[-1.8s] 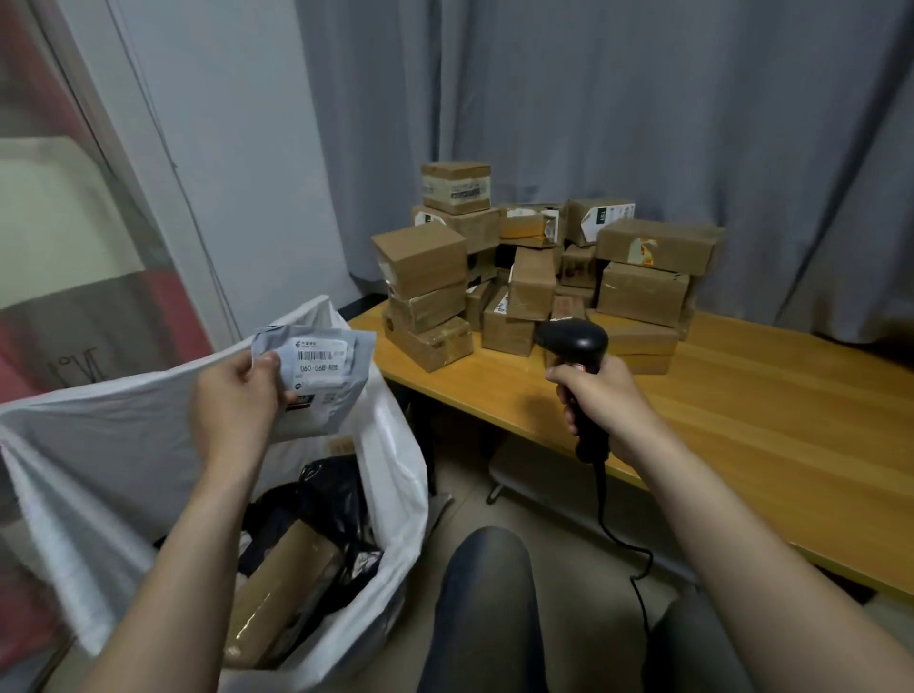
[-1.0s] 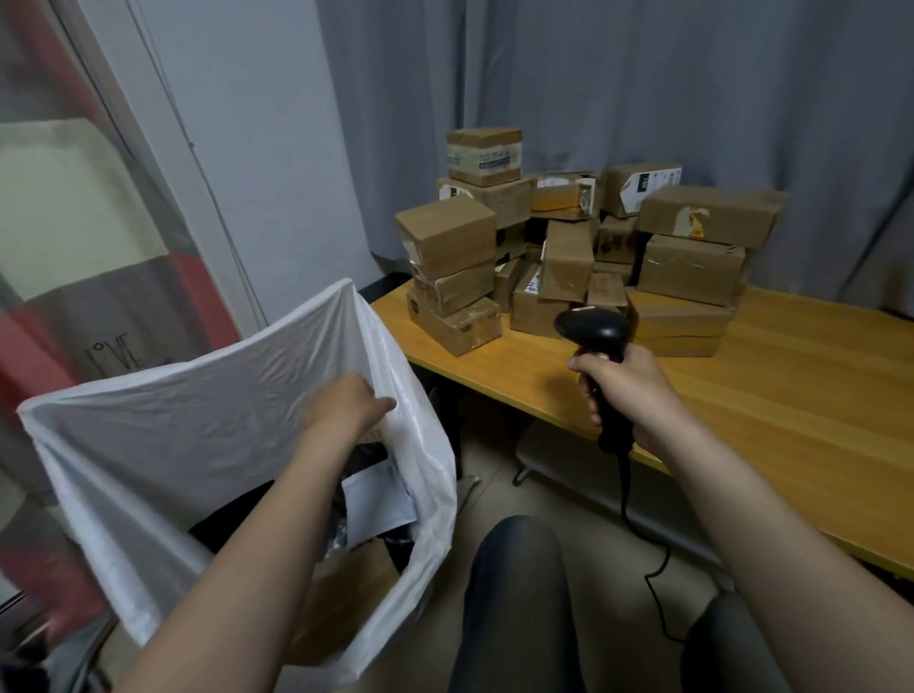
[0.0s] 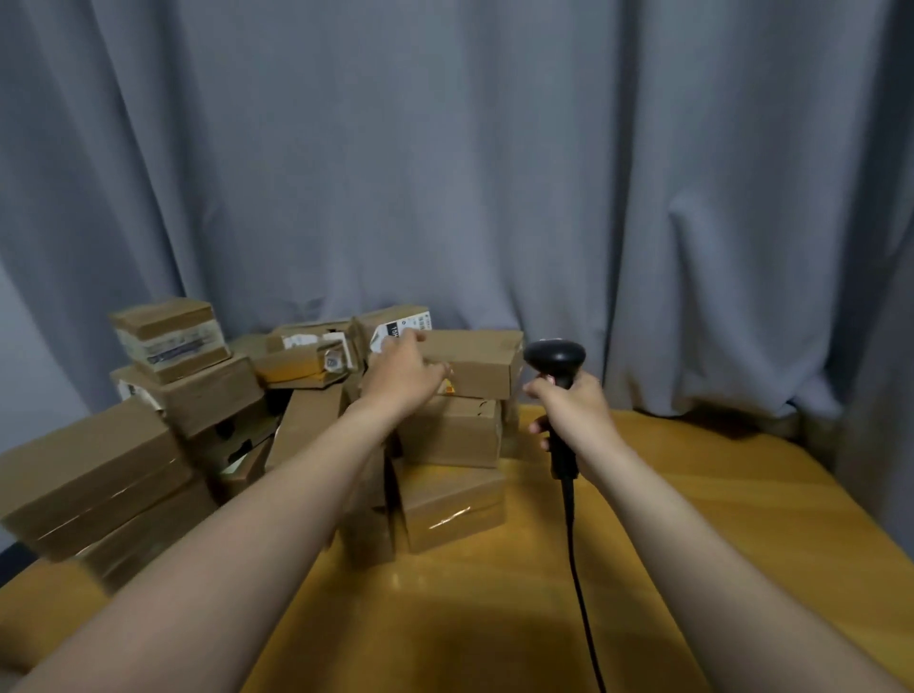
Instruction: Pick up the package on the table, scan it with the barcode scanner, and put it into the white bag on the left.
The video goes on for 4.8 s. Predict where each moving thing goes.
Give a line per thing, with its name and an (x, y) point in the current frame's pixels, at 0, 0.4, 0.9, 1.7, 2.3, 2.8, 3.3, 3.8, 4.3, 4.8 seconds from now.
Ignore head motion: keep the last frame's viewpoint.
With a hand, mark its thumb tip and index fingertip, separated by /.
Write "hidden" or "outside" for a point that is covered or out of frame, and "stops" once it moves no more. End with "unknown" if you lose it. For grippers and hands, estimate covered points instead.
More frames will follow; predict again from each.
black barcode scanner: (558, 389) (537, 384) (587, 357) (583, 473) outside outside (441, 675) (437, 680) (311, 653) outside
flat cardboard box with torn sticker and pale tape: (468, 361) (457, 360) (479, 322) (424, 468) (381, 567) (392, 570) (398, 565) (393, 570) outside outside
left hand: (449, 362)/(422, 336) (419, 356)/(387, 345) (419, 348)/(408, 268) (383, 531)/(344, 512) (396, 677)/(363, 647) (398, 692)/(361, 656) (389, 684)/(359, 647) (387, 684)/(356, 645) outside outside
right hand: (526, 383)/(533, 381) (511, 377)/(517, 373) (562, 355)/(568, 355) (527, 466)/(530, 495) (441, 677)/outside outside (388, 654)/outside (384, 661)/outside (255, 658)/(272, 647) outside

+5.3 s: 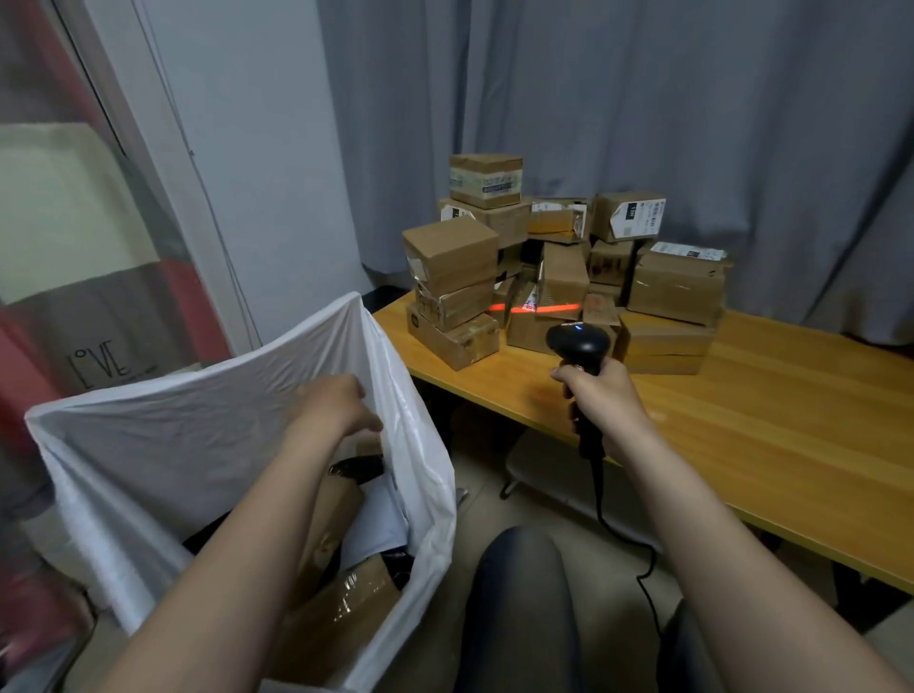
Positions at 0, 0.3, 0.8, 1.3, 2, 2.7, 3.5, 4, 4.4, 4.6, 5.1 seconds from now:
black barcode scanner: (583, 373) (655, 342) (797, 272) (773, 282) (776, 295) (792, 280) (741, 305) (736, 307) (740, 312) (741, 312) (671, 331)
cardboard box with white label and handwriting: (677, 287) (677, 287) (677, 287) (678, 282) (683, 313) (672, 254) (580, 247) (577, 248) (581, 252) (579, 257) (536, 293)
left hand: (381, 426)/(361, 396) (472, 367)/(463, 340) (663, 292)/(662, 269) (693, 295)/(673, 265) (687, 332)/(688, 288) (673, 263)/(651, 220) (585, 264)/(536, 229) (583, 268)/(534, 232) (583, 272)/(536, 236) (582, 276)/(534, 240) (540, 315)/(504, 290)
right hand: (550, 366)/(556, 366) (622, 335)/(628, 335) (765, 265)/(770, 277) (747, 274)/(752, 285) (750, 285)/(751, 295) (761, 265)/(757, 286) (694, 301)/(717, 333) (692, 302)/(709, 331) (694, 304)/(709, 335) (695, 304)/(715, 338) (636, 329)/(641, 334)

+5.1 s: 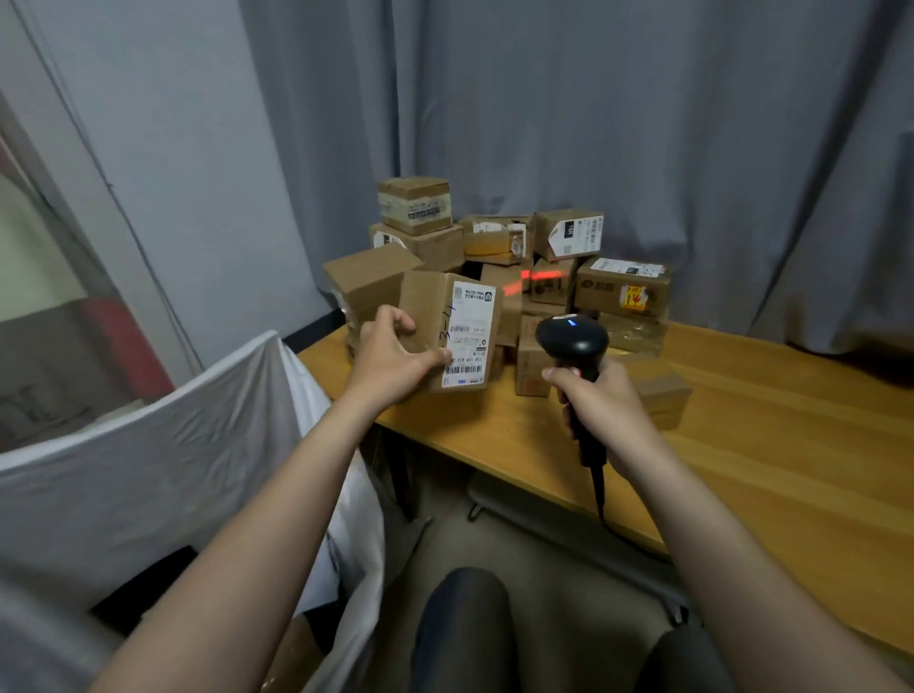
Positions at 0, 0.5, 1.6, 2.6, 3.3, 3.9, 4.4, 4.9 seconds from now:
black barcode scanner: (580, 370) (500, 411) (509, 386) (714, 363) (697, 393) (681, 406) (660, 428) (670, 414)
cardboard box with white label and handwriting: (450, 330) (288, 461) (267, 487) stops
cardboard box with yellow tape: (654, 391) (654, 391) (654, 391) (637, 387) (584, 415) (547, 380) (539, 376) (539, 381)
left hand: (451, 355)/(412, 330) (274, 480)/(248, 463) (321, 423)/(296, 398) (638, 412)/(621, 362) (578, 378)/(571, 356) (543, 395)/(491, 352) (539, 391)/(487, 358) (540, 398)/(492, 365)
right hand: (545, 369)/(551, 374) (464, 409)/(475, 405) (474, 386)/(485, 381) (684, 350)/(686, 369) (665, 382)/(664, 392) (640, 394)/(649, 416) (615, 419)/(621, 438) (629, 403)/(634, 425)

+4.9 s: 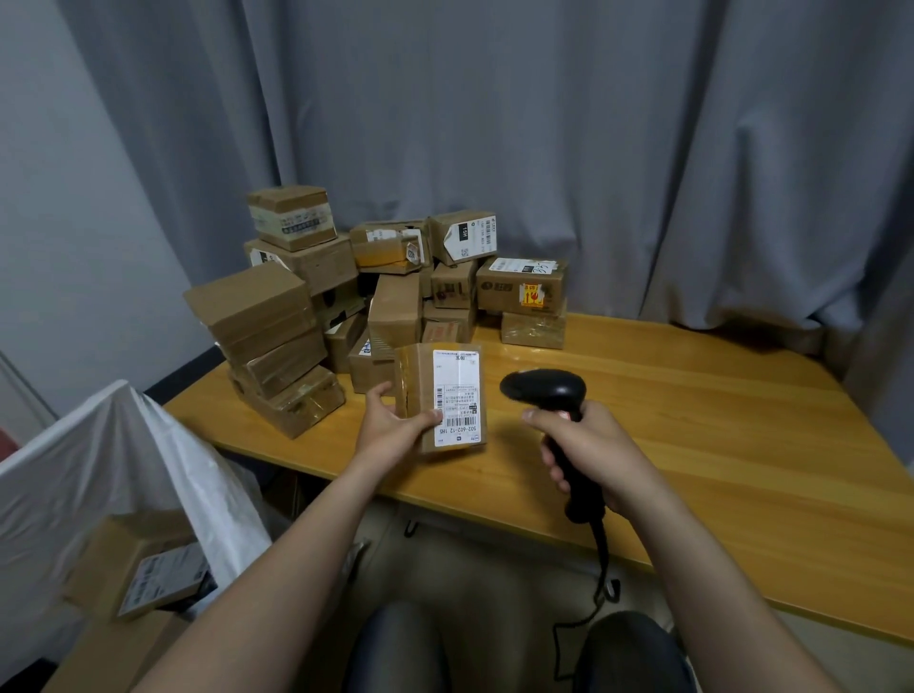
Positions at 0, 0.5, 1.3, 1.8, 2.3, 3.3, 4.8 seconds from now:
black barcode scanner: (561, 420) (489, 414) (393, 461) (389, 474) (388, 476) (543, 330) (573, 420)
cardboard box with yellow tape: (438, 397) (358, 431) (70, 618) outside outside hidden outside
long cardboard box with yellow-red sticker: (394, 310) (394, 310) (394, 310) (394, 310) (394, 310) (396, 306) (462, 438)
left hand: (442, 415)/(391, 385) (375, 452)/(327, 401) (93, 662)/(64, 614) (149, 675)/(154, 660) (206, 676)/(199, 652) (427, 337)/(386, 306) (455, 494)/(469, 430)
right hand: (522, 413)/(530, 436) (456, 414)/(460, 423) (355, 469)/(364, 470) (354, 484)/(363, 486) (352, 483)/(364, 482) (512, 322)/(513, 337) (539, 411)/(536, 423)

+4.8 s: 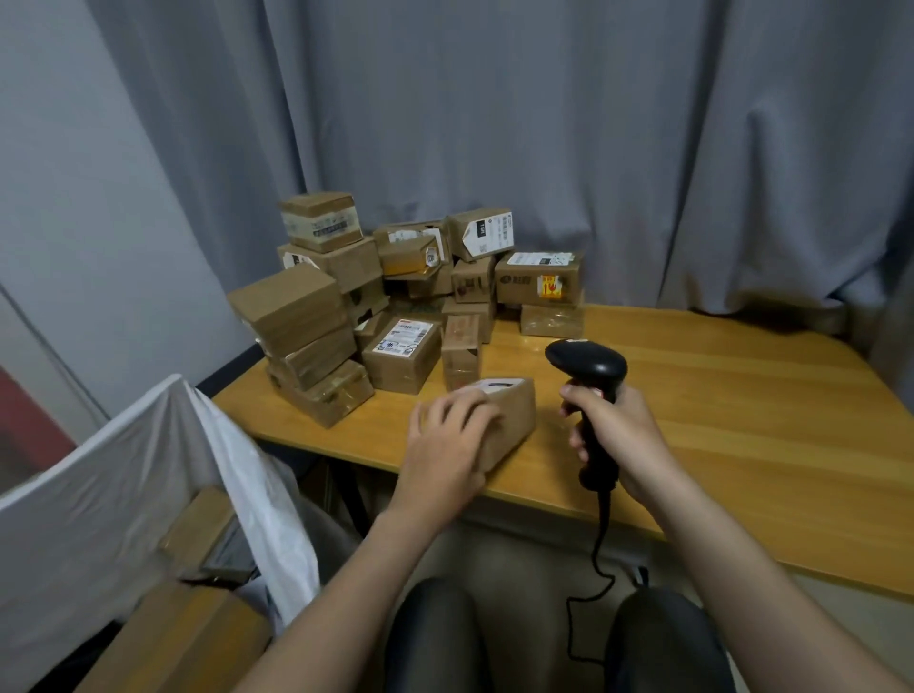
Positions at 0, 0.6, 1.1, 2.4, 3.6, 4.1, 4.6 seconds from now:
black barcode scanner: (594, 394) (566, 456) (571, 477) (554, 495) (555, 515) (556, 513) (546, 510)
long cardboard box with yellow-red sticker: (488, 421) (505, 458) (486, 445) (446, 450) (391, 402) (394, 407) (384, 409)
left hand: (485, 469)/(496, 408) (507, 476)/(474, 457) (497, 507)/(457, 477) (481, 503)/(427, 475) (431, 459)/(359, 420) (433, 465)/(361, 422) (425, 467)/(352, 424)
right hand: (561, 387)/(559, 400) (532, 450)/(536, 452) (539, 473)/(540, 478) (513, 495)/(525, 495) (508, 512)/(521, 533) (509, 510)/(524, 532) (499, 504)/(516, 531)

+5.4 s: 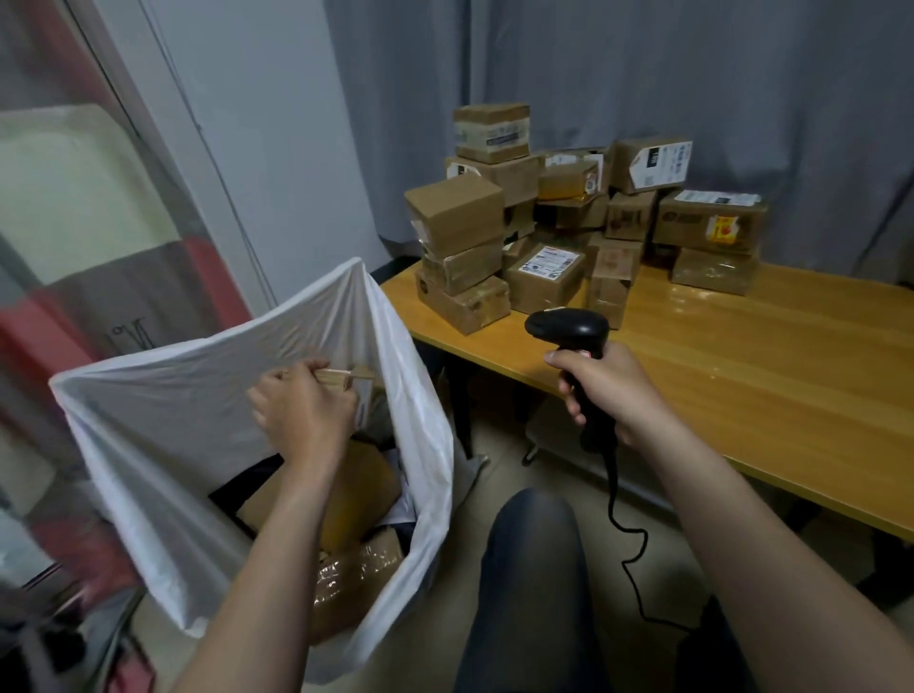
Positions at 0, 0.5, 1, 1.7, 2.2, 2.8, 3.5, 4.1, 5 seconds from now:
black barcode scanner: (581, 359) (569, 362) (603, 361) (757, 286) (761, 291) (780, 345) (772, 406) (754, 408) (753, 402)
long cardboard box with yellow-red sticker: (340, 396) (391, 432) (376, 464) hidden hidden (379, 460) stops
small cardboard box with red print: (613, 279) (613, 279) (613, 279) (613, 279) (618, 273) (675, 349) (673, 390) (635, 352) (589, 342)
left hand: (346, 388)/(322, 369) (421, 451)/(394, 425) (468, 461)/(421, 459) (618, 311)/(593, 281) (637, 289)/(612, 256) (652, 377)/(657, 320) (685, 393)/(638, 379) (640, 382)/(585, 330) (588, 368)/(545, 328)
right hand: (544, 354)/(552, 365) (534, 358)/(542, 371) (567, 356)/(575, 368) (715, 278)/(711, 288) (725, 284)/(727, 287) (742, 337)/(741, 337) (731, 399)/(740, 393) (715, 407)/(723, 420) (706, 401)/(734, 449)

